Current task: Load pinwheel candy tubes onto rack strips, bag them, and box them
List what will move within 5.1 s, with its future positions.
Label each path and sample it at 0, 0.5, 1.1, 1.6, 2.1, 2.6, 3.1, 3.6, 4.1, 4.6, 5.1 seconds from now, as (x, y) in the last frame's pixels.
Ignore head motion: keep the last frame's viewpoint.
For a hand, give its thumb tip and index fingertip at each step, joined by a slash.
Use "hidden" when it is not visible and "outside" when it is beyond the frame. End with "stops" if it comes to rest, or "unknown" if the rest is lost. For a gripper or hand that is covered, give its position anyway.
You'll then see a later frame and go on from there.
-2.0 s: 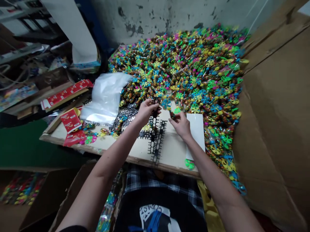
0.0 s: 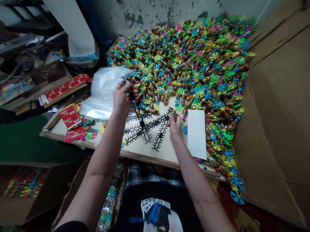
black plastic rack strip: (138, 113) (162, 146) (162, 147) (165, 146) (170, 142) (162, 141) (162, 141) (163, 142) (162, 142) (166, 142) (166, 142)
candy tube with blue pinwheel and yellow cap: hidden hidden hidden hidden (152, 110) (151, 108) (151, 107) (164, 120) (167, 122) (166, 125) (166, 125)
left hand: (130, 80)/(128, 85) (171, 124)/(166, 129) (173, 125)/(167, 129) (175, 127)/(171, 131) (151, 109)/(148, 112) (152, 109)/(152, 111) (154, 110)/(153, 109) (168, 125)/(169, 122) (166, 126)/(170, 119) (138, 122)/(146, 118) (148, 124)/(149, 124)

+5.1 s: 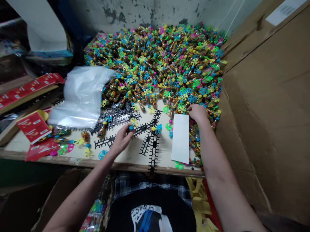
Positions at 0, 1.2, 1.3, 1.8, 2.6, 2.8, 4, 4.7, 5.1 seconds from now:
black plastic rack strip: (155, 147) (142, 151) (141, 151) (147, 162) (156, 151) (157, 150) (152, 144) stops
white rectangular card: (181, 138) (181, 138) (181, 138) (181, 138) (181, 138) (181, 138) (174, 136) (193, 134) (189, 139)
candy tube with blue pinwheel and yellow cap: (158, 130) (152, 122) (152, 122) (153, 120) (156, 118) (157, 118) (155, 122) stops
candy tube with blue pinwheel and yellow cap: (153, 129) (148, 120) (148, 120) (148, 119) (150, 119) (152, 118) (150, 123) stops
candy tube with yellow pinwheel and blue cap: (131, 128) (140, 136) (139, 135) (142, 137) (145, 127) (149, 127) (149, 128) (149, 126) (149, 126)
candy tube with yellow pinwheel and blue cap: (189, 109) (157, 126) (156, 126) (154, 127) (157, 126) (159, 126) (156, 129) stops
left hand: (135, 131)/(135, 130) (149, 134)/(145, 136) (149, 134)/(145, 136) (154, 135)/(149, 136) (150, 131)/(149, 125) (151, 131)/(152, 125) (151, 132)/(148, 129) (146, 113)/(149, 112) (158, 114)/(161, 116)
right hand: (190, 114)/(186, 112) (154, 130)/(155, 128) (154, 130)/(155, 127) (154, 130)/(153, 127) (155, 129)/(156, 127) (157, 129)/(157, 126) (174, 123)/(171, 120) (194, 123)/(190, 118) (175, 121)/(172, 122)

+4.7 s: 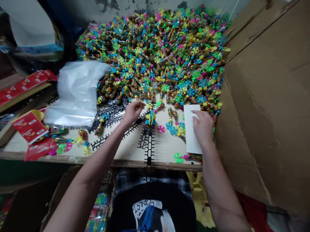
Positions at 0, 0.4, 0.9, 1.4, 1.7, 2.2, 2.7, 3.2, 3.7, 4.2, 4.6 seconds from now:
black plastic rack strip: (150, 142) (150, 142) (150, 142) (153, 143) (154, 146) (158, 143) (156, 144) (159, 144) (156, 145) (155, 140) (154, 139)
white rectangular card: (193, 129) (189, 134) stops
candy tube with green pinwheel and pink cap: (159, 103) (160, 99) (138, 96) (145, 130) (147, 130) (142, 130) (147, 128) (151, 126) (150, 125) stops
candy tube with green pinwheel and pink cap: (175, 116) (175, 115) (176, 110) (157, 127) (157, 127) (158, 125) (158, 126) (160, 125) (158, 126) stops
left hand: (144, 108)/(147, 107) (156, 109)/(159, 111) (144, 98)/(142, 98) (155, 130)/(150, 134) (157, 132)/(152, 133) (149, 133)/(145, 131) (151, 131)/(150, 130) (151, 131)/(152, 131) (152, 130)/(152, 128) (150, 132)/(151, 128) (132, 101)/(138, 98)
right hand: (194, 117)/(190, 113) (174, 116)/(171, 117) (174, 116)/(173, 110) (156, 132)/(155, 128) (156, 131)/(154, 127) (156, 131)/(154, 124) (157, 131)/(157, 127) (157, 130)/(158, 126) (156, 131)/(157, 127) (166, 125)/(161, 123) (170, 112)/(167, 112)

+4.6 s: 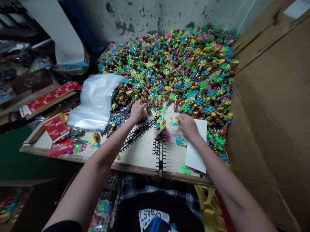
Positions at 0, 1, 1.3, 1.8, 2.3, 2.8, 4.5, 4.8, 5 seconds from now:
black plastic rack strip: (161, 143) (161, 143) (161, 143) (159, 150) (160, 151) (164, 150) (161, 146) (162, 150) (160, 151)
candy tube with blue pinwheel and yellow cap: (177, 121) (178, 140) (169, 141) (165, 139) (166, 141) (168, 138) hidden hidden hidden
pinwheel candy tube with yellow cap: (145, 108) (145, 105) (151, 137) (154, 138) (157, 138) (159, 137) hidden hidden hidden
candy tube with yellow pinwheel and blue cap: hidden hidden hidden hidden hidden hidden (148, 139) (153, 144) (151, 142)
candy tube with yellow pinwheel and blue cap: hidden hidden hidden hidden hidden hidden (186, 128) (171, 146) (166, 144)
left hand: (142, 109)/(147, 106) (148, 110)/(148, 110) (152, 139)/(152, 138) (156, 142)/(155, 141) (159, 143)/(158, 142) (159, 141)/(160, 139) (154, 140)/(151, 144) (164, 148)/(159, 150) (162, 148)/(156, 149)
right hand: (178, 120)/(174, 120) (173, 145)/(173, 140) (166, 145)/(167, 141) (162, 143)/(163, 141) (164, 145)/(164, 141) (166, 144)/(165, 140) (181, 129)/(179, 126) (168, 151)/(169, 146) (165, 149)/(164, 145)

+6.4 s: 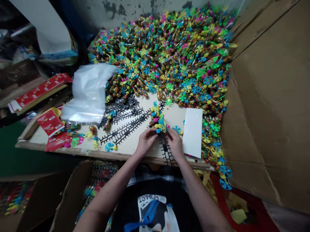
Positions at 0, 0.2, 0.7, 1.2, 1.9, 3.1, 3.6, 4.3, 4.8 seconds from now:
black plastic rack strip: (162, 138) (160, 137) (155, 140) stops
black plastic rack strip: (157, 119) (157, 119) (157, 119) (157, 119) (157, 119) (145, 117) (146, 118) (145, 119) (146, 121)
candy tube with yellow pinwheel and blue cap: (158, 131) (156, 132) (150, 140) stops
candy tube with yellow pinwheel and blue cap: (164, 130) (162, 131) (155, 136) stops
candy tube with green pinwheel and yellow cap: hidden hidden (170, 97) (170, 98) (177, 100) (160, 100) (161, 100) (163, 101) (179, 107)
candy tube with yellow pinwheel and blue cap: hidden hidden hidden (153, 88) (142, 106) (147, 101) (148, 101) (145, 102) (140, 103)
left hand: (160, 135)/(158, 132) (158, 135)/(156, 131) (141, 112)/(142, 111) (149, 87)/(153, 87) (141, 109)/(142, 111) (151, 105)/(148, 106) (151, 105)/(147, 106) (150, 106)/(146, 107) (135, 102)/(142, 100)
right hand: (165, 135)/(162, 128) (169, 128)/(164, 125) (170, 95)/(165, 96) (169, 94)/(165, 95) (176, 100)/(172, 97) (157, 104)/(155, 101) (160, 104)/(157, 101) (161, 104)/(160, 104) (174, 111)/(174, 108)

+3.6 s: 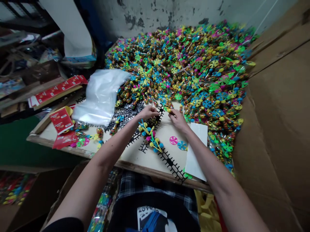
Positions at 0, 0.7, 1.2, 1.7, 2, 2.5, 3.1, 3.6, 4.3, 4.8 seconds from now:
black plastic rack strip: (161, 151) (161, 151) (161, 151) (161, 151) (161, 151) (161, 151) (155, 151) (158, 140) (159, 141) (159, 143)
black plastic rack strip: (153, 128) (152, 129) (152, 130) (150, 117) (136, 127) (136, 127) hidden hidden hidden hidden
candy tube with yellow pinwheel and blue cap: (155, 150) (155, 150) (155, 150) (155, 150) (155, 150) (155, 150) (152, 152) (157, 132) hidden hidden
candy tube with yellow pinwheel and blue cap: (161, 146) (161, 146) (161, 146) (161, 146) (161, 146) (161, 146) (158, 149) (163, 133) hidden hidden
candy tube with green pinwheel and yellow cap: (170, 111) (173, 112) (189, 121) (179, 146) (179, 147) (175, 166) (168, 175) (166, 157) (167, 141) (165, 141)
candy tube with yellow pinwheel and blue cap: (157, 110) (154, 111) (148, 111) (139, 105) (133, 114) (133, 116) (134, 118) (153, 104) (152, 137) (153, 141)
left hand: (160, 114)/(156, 116) (159, 115)/(154, 117) (144, 109)/(150, 108) (136, 107)/(140, 105) (130, 117)/(133, 117) unknown
right hand: (169, 115)/(165, 111) (170, 115)/(169, 115) (183, 125)/(183, 121) (174, 151)/(173, 148) (174, 153)/(175, 150) (168, 168)/(168, 157) (164, 178)/(163, 168) (160, 158)/(161, 155) (164, 147)/(165, 141) (163, 146)/(164, 143)

